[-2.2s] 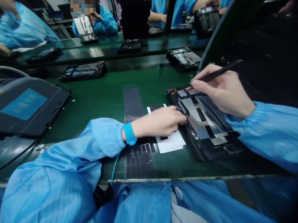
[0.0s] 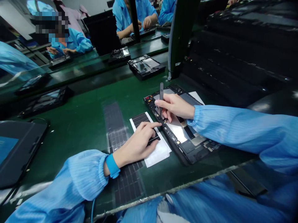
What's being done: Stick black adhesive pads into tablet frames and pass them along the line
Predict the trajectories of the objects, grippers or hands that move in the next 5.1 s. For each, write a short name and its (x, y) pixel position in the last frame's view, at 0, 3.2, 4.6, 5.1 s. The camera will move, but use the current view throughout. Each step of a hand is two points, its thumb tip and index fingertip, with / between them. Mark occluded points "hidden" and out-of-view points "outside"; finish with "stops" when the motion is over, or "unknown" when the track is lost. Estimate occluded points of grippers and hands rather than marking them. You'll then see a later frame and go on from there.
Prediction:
black tweezers: (162, 99) hidden hidden (178, 126)
black tablet frame: (146, 66) (122, 73) hidden (183, 125)
left hand: (156, 141)/(155, 141) (120, 83)/(120, 83) (148, 136)/(139, 134) (153, 150)/(146, 136)

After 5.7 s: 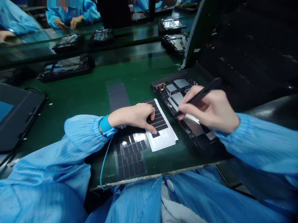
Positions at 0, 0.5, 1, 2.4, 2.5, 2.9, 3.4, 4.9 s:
black tweezers: (197, 99) (204, 98) (225, 82) (178, 92) (174, 90) (175, 87) (177, 86) hidden
black tablet frame: (191, 111) (191, 111) (191, 111) (191, 111) (191, 111) (191, 111) (191, 111) (186, 89)
left hand: (158, 134)/(151, 122) (166, 119)/(172, 114) (163, 122)/(175, 124) (163, 119)/(164, 116) (166, 126)/(170, 122) (165, 128)/(167, 128) (163, 127)/(168, 130) (160, 59)/(159, 64)
right hand: (174, 110)/(181, 110) (181, 105)/(194, 109) (176, 118)/(173, 117) (169, 92)/(177, 100) (165, 93)/(174, 99) (167, 90)/(173, 95) (169, 88)/(172, 93) (199, 70)/(202, 80)

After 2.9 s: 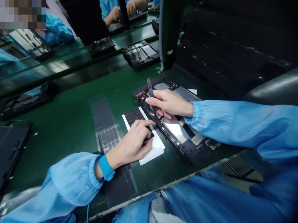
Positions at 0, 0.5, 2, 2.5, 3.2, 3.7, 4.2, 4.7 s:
black tweezers: (152, 96) (153, 95) hidden (166, 88) (188, 83) (219, 76) (199, 118) (155, 136)
black tablet frame: (177, 119) (177, 119) (162, 98) (111, 97) (41, 96) stops
black tablet frame: (141, 54) (141, 54) (141, 54) (141, 54) (118, 65) (167, 93) (169, 114) (169, 114)
left hand: (150, 140)/(150, 141) (148, 139)/(153, 142) (132, 72)/(131, 78) unknown
right hand: (145, 101)/(152, 105) (146, 99)/(151, 103) (175, 73)/(180, 83) (164, 93)/(170, 94) (130, 60)/(133, 64) (195, 88)/(207, 96) (163, 125)/(170, 134) (146, 146)/(146, 143)

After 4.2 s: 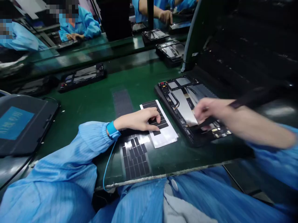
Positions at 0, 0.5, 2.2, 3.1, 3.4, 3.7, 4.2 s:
black tweezers: (228, 108) (178, 123) (201, 98) (148, 128) (188, 81) (180, 81) (182, 81)
left hand: (160, 131)/(159, 125) (159, 130)/(160, 124) (163, 115)/(174, 114) (140, 143)/(141, 131) (154, 117)/(148, 120) (168, 118)/(167, 113) (168, 120)/(165, 120)
right hand: (190, 112)/(192, 124) (167, 131)/(167, 129) (179, 114)/(179, 111) (137, 135)/(145, 136) (175, 84)/(182, 91) (169, 87)/(176, 92) (173, 85)/(178, 89)

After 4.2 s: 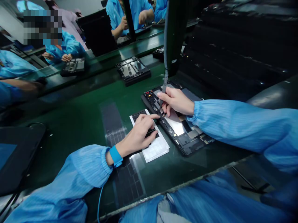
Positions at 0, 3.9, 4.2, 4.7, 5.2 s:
black tweezers: (164, 90) (257, 103) (166, 137) (166, 133) (178, 102)
left hand: (156, 131)/(152, 133) (151, 137)/(147, 130) (152, 144)/(150, 135) (151, 145)/(150, 135) (154, 138)/(150, 133)
right hand: (157, 95)/(162, 99) (222, 96)/(212, 115) (153, 147)/(155, 143) (154, 143)/(156, 140) (158, 117)/(169, 115)

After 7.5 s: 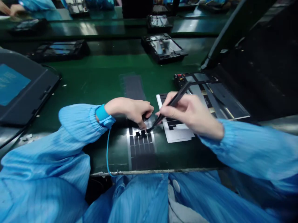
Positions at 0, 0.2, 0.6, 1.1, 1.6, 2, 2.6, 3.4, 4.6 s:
black tweezers: (171, 105) (216, 70) (197, 78) (196, 76) (199, 74) (199, 76) (197, 71) (196, 65) hidden
black tablet frame: (212, 99) (212, 99) (212, 99) (212, 99) (212, 99) (212, 99) (216, 110) (83, 48) (90, 37)
left hand: (145, 131)/(147, 121) (168, 102)/(158, 105) (182, 112)/(183, 108) (183, 112)/(185, 113) (182, 113)/(186, 116) (189, 125)/(197, 120) (209, 92)/(191, 104) (95, 43)/(94, 45) (180, 128)/(181, 117)
right hand: (160, 108)/(168, 111) (204, 70)/(204, 78) (188, 79)/(192, 86) (188, 78)/(190, 84) (191, 76)/(193, 81) (191, 74)/(193, 80) (214, 85)/(219, 92) (188, 73)/(194, 76) unknown

